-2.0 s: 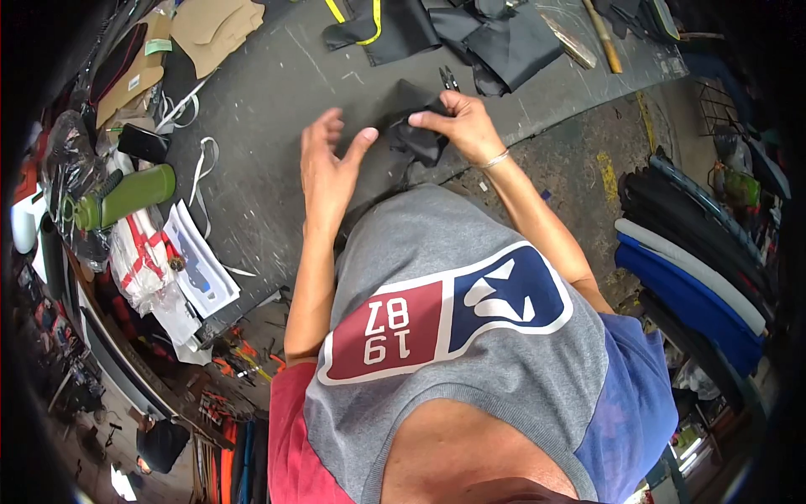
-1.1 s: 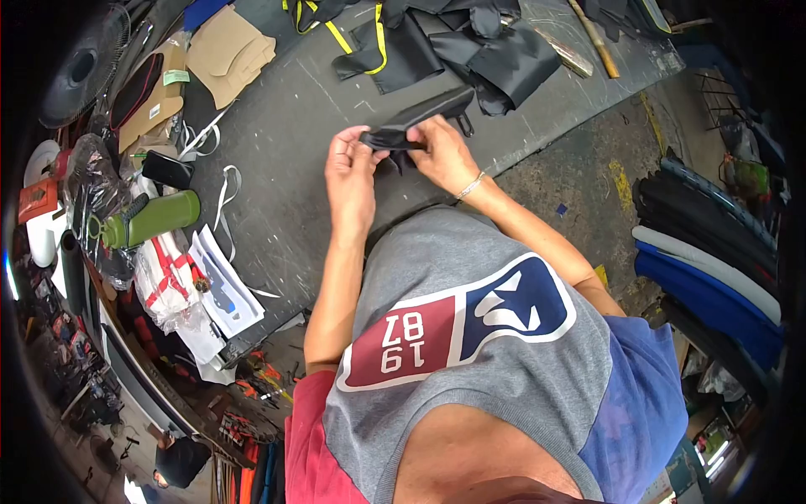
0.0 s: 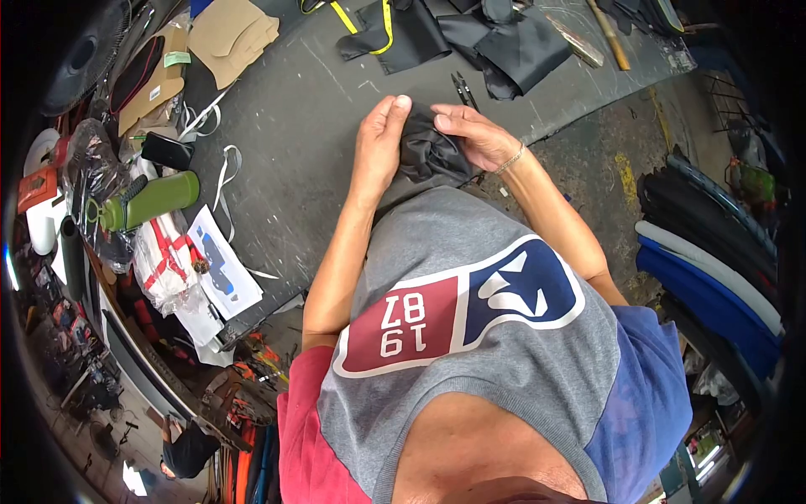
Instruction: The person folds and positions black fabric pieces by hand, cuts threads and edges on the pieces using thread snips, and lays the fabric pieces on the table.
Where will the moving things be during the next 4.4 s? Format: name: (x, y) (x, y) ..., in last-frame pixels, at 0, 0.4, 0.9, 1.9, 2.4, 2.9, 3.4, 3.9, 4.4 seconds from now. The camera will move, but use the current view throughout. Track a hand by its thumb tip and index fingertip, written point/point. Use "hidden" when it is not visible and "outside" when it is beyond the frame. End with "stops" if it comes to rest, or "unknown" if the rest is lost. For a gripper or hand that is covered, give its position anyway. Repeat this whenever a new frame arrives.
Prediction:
black sewn fabric piece: (426, 149) (418, 148) (426, 130) (425, 118) (427, 130) (427, 127) (435, 136) (404, 127) (421, 134)
left hand: (406, 99)/(414, 118) (415, 131)/(438, 116) (388, 117)/(391, 111) (406, 153)/(402, 146) (388, 112)/(392, 113) (392, 123)/(385, 128) (394, 142)/(392, 145) (359, 109)/(342, 96) (371, 114)/(372, 114)
right hand: (437, 116)/(415, 120) (504, 94)/(396, 117) (440, 114)/(409, 117) (469, 89)/(458, 92) (463, 116)/(451, 112) (455, 139)/(444, 117) (449, 122)/(445, 124) (474, 146)/(464, 148) (437, 158)/(435, 127)

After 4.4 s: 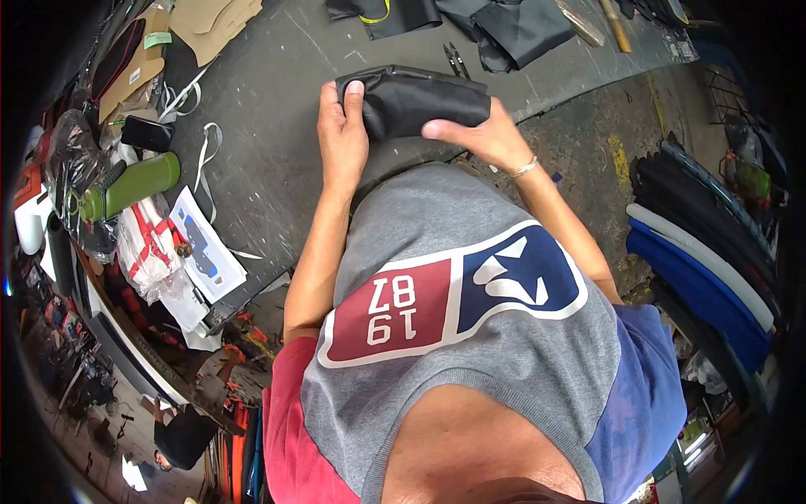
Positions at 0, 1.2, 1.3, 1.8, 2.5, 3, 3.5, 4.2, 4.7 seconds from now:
black sewn fabric piece: (411, 103) (431, 137) (427, 128) (425, 131) (430, 132) (443, 147) (428, 123) stops
left hand: (356, 83)/(358, 83) (424, 73)/(409, 98) (408, 63)/(392, 92) (428, 78)/(402, 99) (430, 70)/(411, 94) (452, 89)/(435, 104) (389, 104)/(375, 94) (423, 113)/(404, 103) (425, 112)/(402, 103)
right hand: (428, 128)/(426, 96) (428, 126)/(415, 111) (416, 110)/(408, 95) (429, 115)/(422, 103) (442, 127)/(427, 109) (458, 136)/(419, 129) (433, 130)/(432, 127) (458, 81)/(410, 94) (455, 86)/(406, 95)

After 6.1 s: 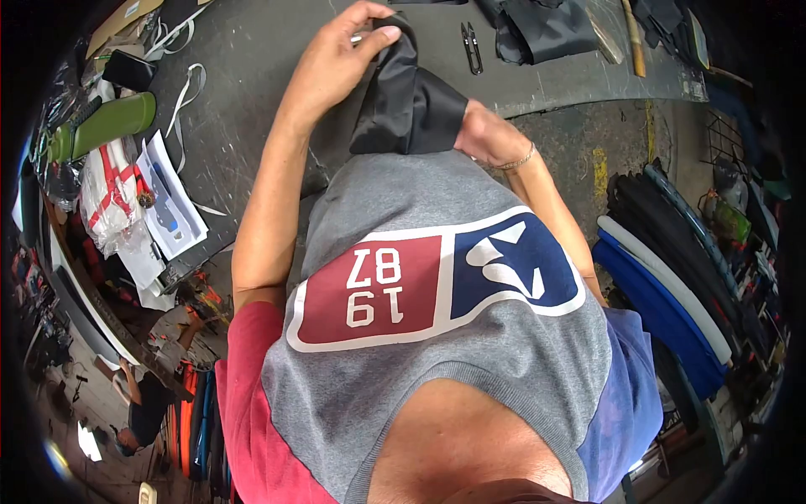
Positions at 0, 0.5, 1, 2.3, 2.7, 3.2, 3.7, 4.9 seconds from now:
black sewn fabric piece: (403, 98) (393, 96) (416, 97) (438, 101) (425, 78) (437, 75) (438, 81) (443, 87)
black thread snips: (471, 48) (471, 48) (471, 48) (480, 38) (444, 44) (438, 62) (433, 62) (443, 66)
left hand: (393, 35)/(391, 25) (418, 27)/(421, 19) (431, 67)/(427, 23) (386, 75)/(387, 60) (402, 69)/(386, 38) (414, 70)/(400, 33) stops
right hand: (451, 97)/(430, 102) (400, 143)/(398, 137) (383, 147)/(380, 112) (484, 48)/(489, 35) (454, 53)/(455, 40) (439, 72)/(452, 57) (436, 67)/(449, 61) (443, 75)/(459, 62)

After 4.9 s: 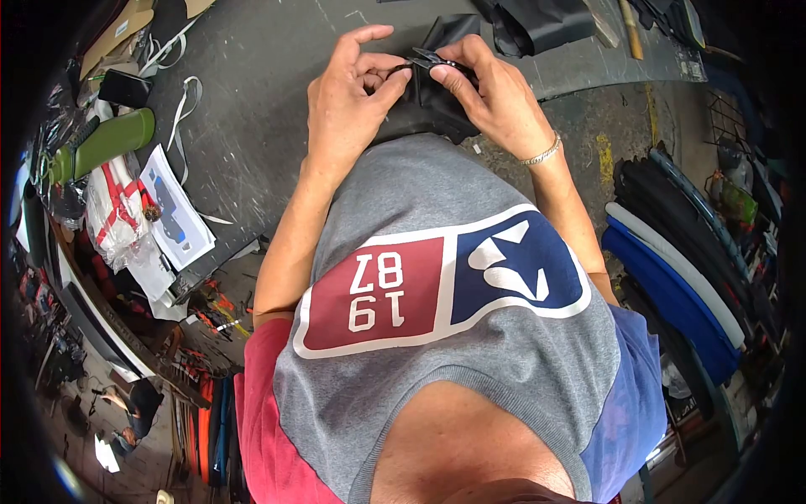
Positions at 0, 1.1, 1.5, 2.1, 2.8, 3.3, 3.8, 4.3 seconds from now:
black sewn fabric piece: (437, 83) (415, 70) (433, 78) (426, 73) (400, 30) (372, 25) (409, 34) (418, 30)
black thread snips: (436, 62) (490, 45) (491, 55) stops
left hand: (407, 74)/(385, 32) (336, 90)/(349, 74) (388, 122)/(397, 114) (399, 38)/(392, 37) (338, 9)/(328, 35) (334, 34)/(312, 23) (395, 24)/(398, 4) (407, 35)/(402, 9)
right hand: (436, 71)/(452, 56) (495, 50)/(503, 33) (449, 81)/(474, 112) (446, 81)/(454, 76) outside/(462, 7) (409, 9)/outside (418, 13)/outside (420, 33)/outside

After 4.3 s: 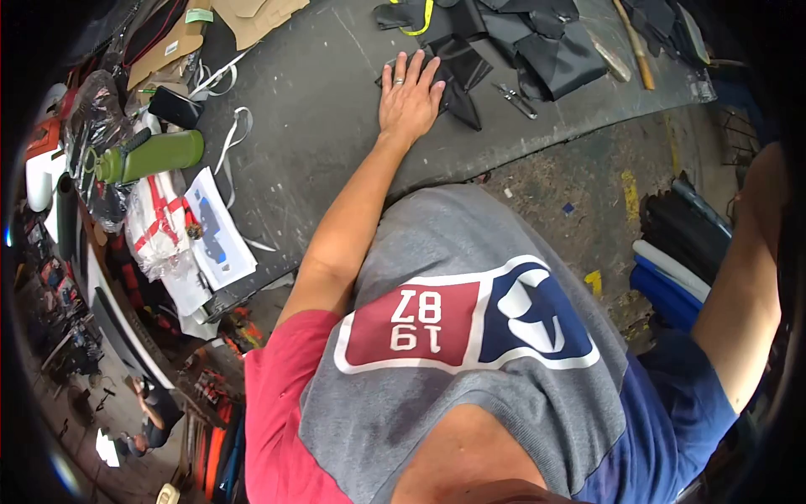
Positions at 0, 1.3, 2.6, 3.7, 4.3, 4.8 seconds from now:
left hand: (442, 83)/(436, 58) (441, 85)/(433, 60) (438, 83)/(432, 58) (440, 79)/(417, 50) stops
right hand: (455, 84)/(452, 52) (472, 34)/(480, 25) outside outside outside outside

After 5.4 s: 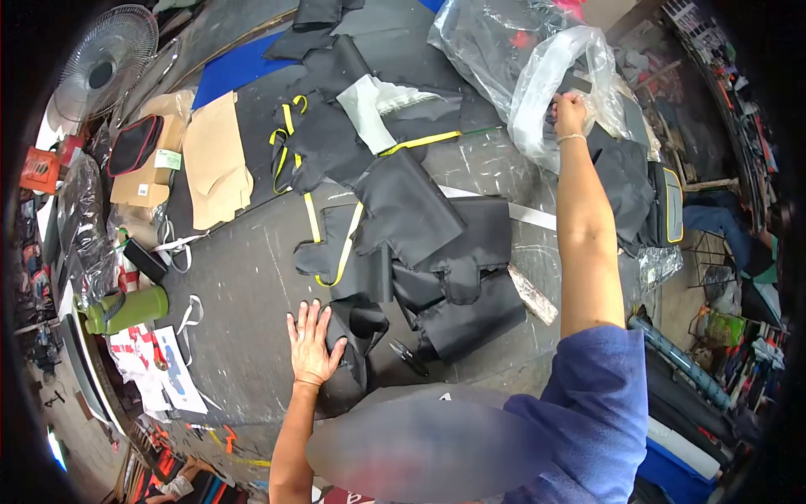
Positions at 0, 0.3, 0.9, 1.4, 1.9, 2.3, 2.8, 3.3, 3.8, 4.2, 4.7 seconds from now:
dark gray foam piece: (573, 86) (587, 79) (414, 368) (339, 387) (350, 350) (353, 336) (328, 344) (327, 366) (351, 362) (342, 366) (418, 363)
left hand: (344, 340)/(325, 308) (343, 342)/(325, 310) (338, 350)/(341, 338) (329, 376)/(333, 352) (331, 346)/(322, 335) (305, 345)/(321, 334) (316, 360)/(321, 343) (324, 374)/(333, 351) (326, 362)/(333, 350) (328, 363)/(332, 341) (327, 369)/(335, 359)
right hand: (554, 94)/(561, 95) (584, 93)/(593, 89) (402, 358)/(405, 345) (323, 367)/(324, 355) (354, 364)/(376, 348) (384, 344)/(386, 334) (353, 348)/(350, 340) (326, 397)/(344, 372) (343, 376)/(364, 362) (340, 391)/(354, 380) (418, 381)/(433, 369)

